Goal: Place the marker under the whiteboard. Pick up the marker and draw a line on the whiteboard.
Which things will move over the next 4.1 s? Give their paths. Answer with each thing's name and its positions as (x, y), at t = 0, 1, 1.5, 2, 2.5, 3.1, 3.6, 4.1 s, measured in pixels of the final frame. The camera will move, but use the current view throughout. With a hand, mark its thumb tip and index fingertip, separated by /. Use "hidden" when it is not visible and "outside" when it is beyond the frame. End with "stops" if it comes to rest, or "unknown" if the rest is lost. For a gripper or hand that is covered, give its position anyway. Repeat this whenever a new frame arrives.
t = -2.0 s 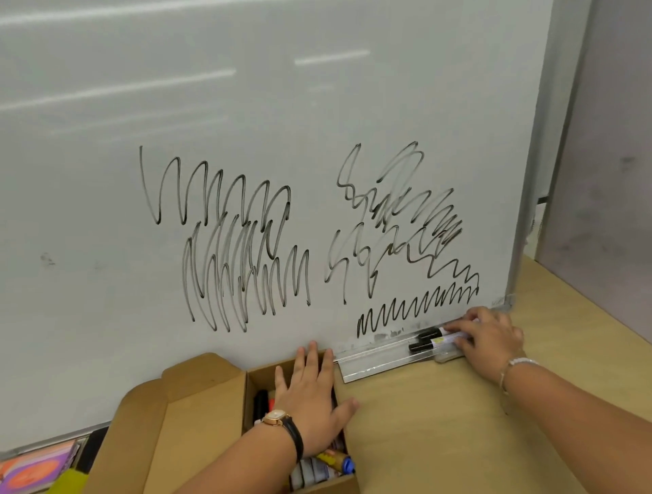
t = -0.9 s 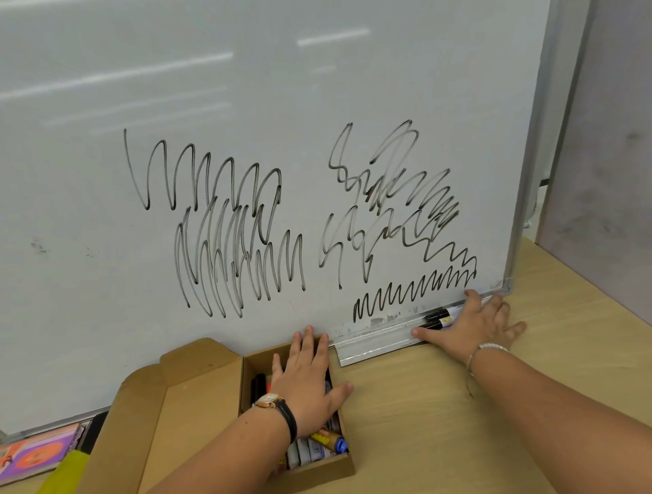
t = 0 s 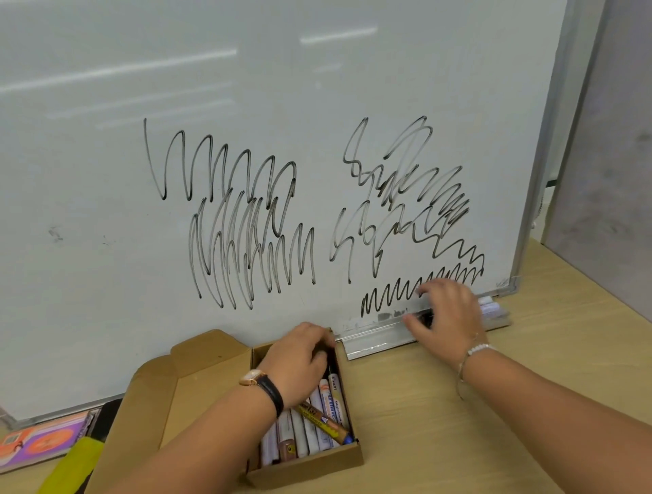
gold marker with blue end: (321, 421) (319, 339) (308, 333) (282, 341) (279, 329) (262, 333) (233, 340) (251, 346)
left hand: (327, 345)/(340, 335) (312, 342)/(311, 345) (306, 336)/(308, 338) (292, 347)/(282, 360) (289, 341)/(286, 349) (280, 348)/(279, 350) (259, 372)/(263, 345) (241, 378)/(255, 338)
right hand: (400, 312)/(414, 289) (332, 343)/(326, 327) (319, 323)/(333, 316) (311, 313)/(314, 289) (287, 298)/(283, 329) (281, 307)/(275, 331) (249, 340)/(247, 319) (261, 342)/(264, 327)

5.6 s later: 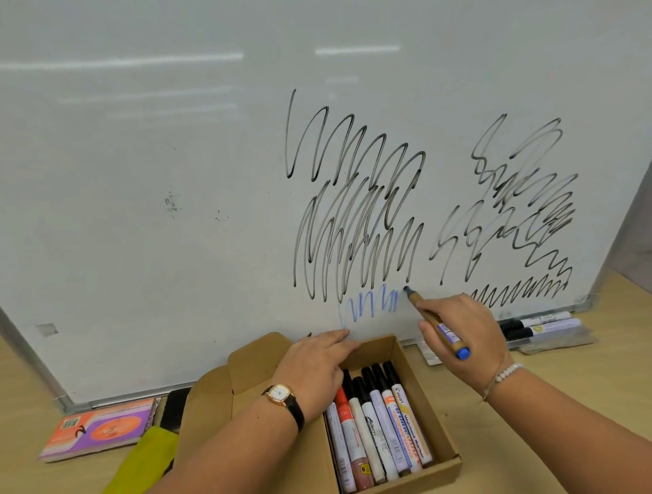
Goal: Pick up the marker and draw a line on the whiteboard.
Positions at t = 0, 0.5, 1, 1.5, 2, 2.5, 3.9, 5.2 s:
gold marker with blue end: (437, 323) (442, 339) (440, 334) (435, 326) (417, 326) (396, 346) (459, 222) (421, 80)
left hand: (338, 354)/(363, 326) (338, 358)/(366, 330) (340, 358)/(367, 331) (341, 357)/(367, 331) (340, 358)/(366, 333) (338, 381)/(370, 359) (271, 226)/(268, 158) (264, 208)/(264, 145)
right hand: (420, 321)/(416, 310) (427, 334)/(424, 326) (424, 326)/(422, 322) (416, 321)/(413, 313) (401, 323)/(397, 313) (380, 343)/(379, 332) (442, 208)/(435, 201) (399, 71)/(389, 77)

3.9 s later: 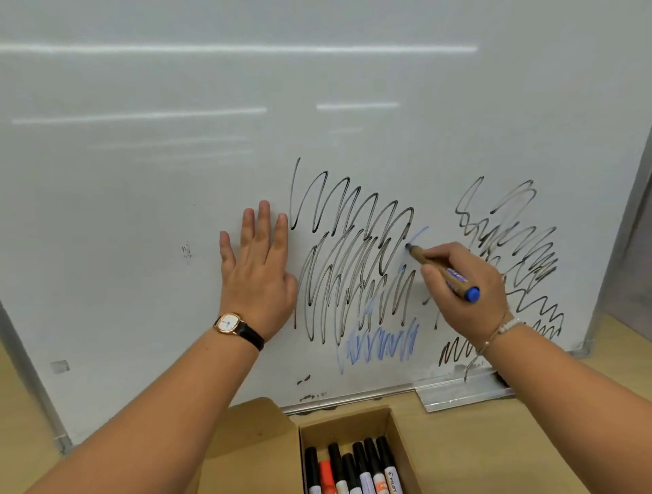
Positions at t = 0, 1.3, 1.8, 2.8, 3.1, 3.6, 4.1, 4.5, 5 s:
gold marker with blue end: (444, 273) (404, 157) (442, 166) (481, 232) (484, 241) (475, 265) (448, 300) (468, 294) (448, 333)
left hand: (275, 272)/(275, 213) (270, 256)/(272, 201) (267, 259)/(271, 204) (269, 261)/(271, 206) (269, 260)/(272, 205) (269, 262)/(272, 209) (267, 264)/(272, 211) stops
right hand: (428, 260)/(423, 253) (385, 149)/(377, 154) (423, 154)/(416, 152) (467, 218)/(453, 221) (471, 226)/(456, 231) (460, 251)/(448, 254) (433, 287)/(427, 289) (452, 284)/(444, 286) (431, 322)/(427, 324)

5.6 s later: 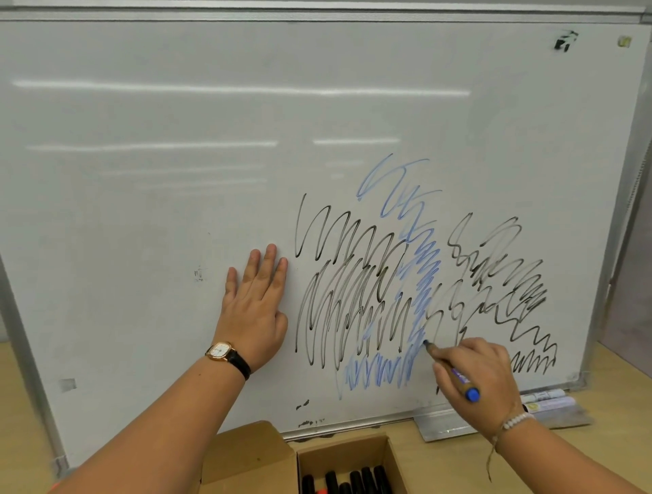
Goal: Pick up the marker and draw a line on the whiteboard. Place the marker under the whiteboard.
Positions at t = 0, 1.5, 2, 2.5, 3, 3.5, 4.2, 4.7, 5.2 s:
gold marker with blue end: (452, 372) (520, 437) (524, 446) (543, 414) (544, 421) (551, 410) stops
pale lavender marker with black cap: (358, 484) (358, 484) (358, 484) (358, 484) (358, 484) (358, 484) outside (379, 392) (373, 376)
left hand: (272, 305)/(278, 253) (499, 454)/(498, 418) (508, 449)/(508, 414) (495, 453)/(487, 409) (493, 434)/(491, 396) (360, 468)/(360, 463) outside/(371, 466) (366, 380)/(352, 373) (344, 368)/(336, 365)
right hand: (437, 367)/(435, 366) (535, 438)/(504, 415) (525, 447)/(512, 440) (546, 408)/(531, 392) (532, 409)/(523, 396) (404, 485)/(383, 470) (405, 487)/(389, 474) (358, 387)/(349, 371) (354, 375)/(347, 371)

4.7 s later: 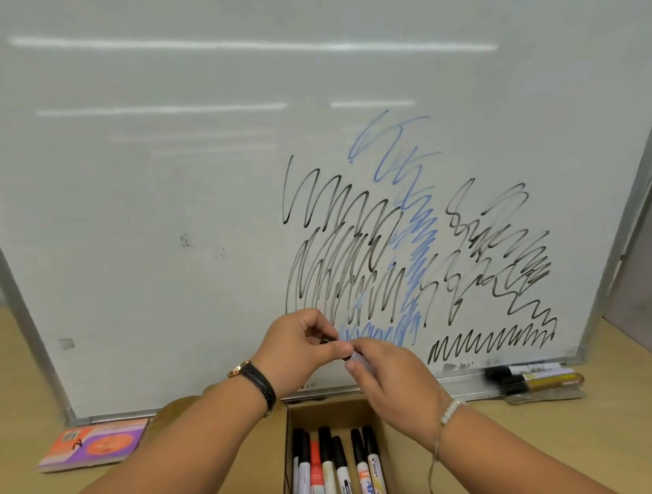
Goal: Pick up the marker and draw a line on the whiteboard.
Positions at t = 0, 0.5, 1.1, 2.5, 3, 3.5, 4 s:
pale lavender marker with black cap: (358, 359) (354, 343) (364, 316) (307, 175) (365, 131) (402, 76) (421, 37)
left hand: (351, 347)/(337, 340) (330, 335)/(322, 332) (332, 344)/(334, 345) (257, 170)/(245, 124) (262, 156)/(255, 107) (303, 27)/outside outside
right hand: (342, 353)/(335, 339) (339, 343)/(334, 338) (386, 276)/(383, 285) (291, 168)/(285, 164) (347, 129)/(341, 125) (379, 82)/(370, 82) (396, 56)/(385, 53)

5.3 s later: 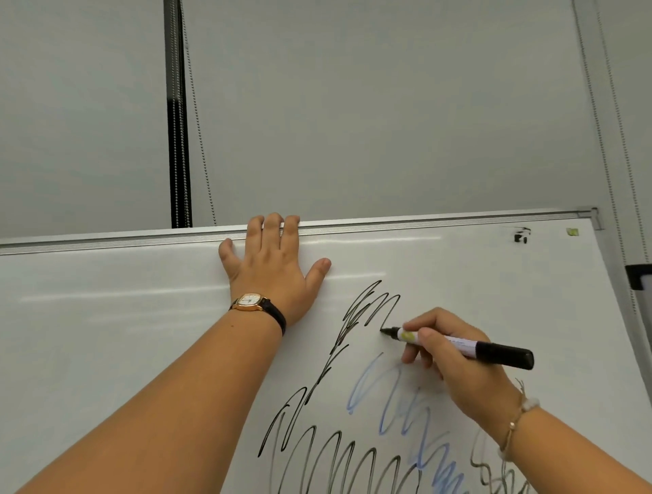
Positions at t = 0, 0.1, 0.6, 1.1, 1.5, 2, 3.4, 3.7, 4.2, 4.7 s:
pale lavender marker with black cap: (456, 345) (477, 333) (492, 346) (500, 360) (526, 356) (520, 348) (409, 246) (385, 288) (358, 309) (343, 352)
left hand: (321, 251)/(293, 212) (321, 251)/(293, 212) (321, 251)/(293, 212) (321, 252)/(293, 213) (320, 253)/(292, 214) (319, 253)/(292, 215) (321, 253)/(294, 214) (298, 255)/(286, 206) (261, 306)/(256, 256) (256, 310)/(253, 264)
right hand: (418, 330)/(402, 334) (440, 313)/(425, 314) (451, 331)/(435, 338) (457, 336)/(444, 345) (484, 331)/(468, 337) (480, 327)/(466, 339) (372, 240)/(367, 251) (348, 274)/(343, 280) (324, 289)/(318, 293) (305, 348)/(295, 354)

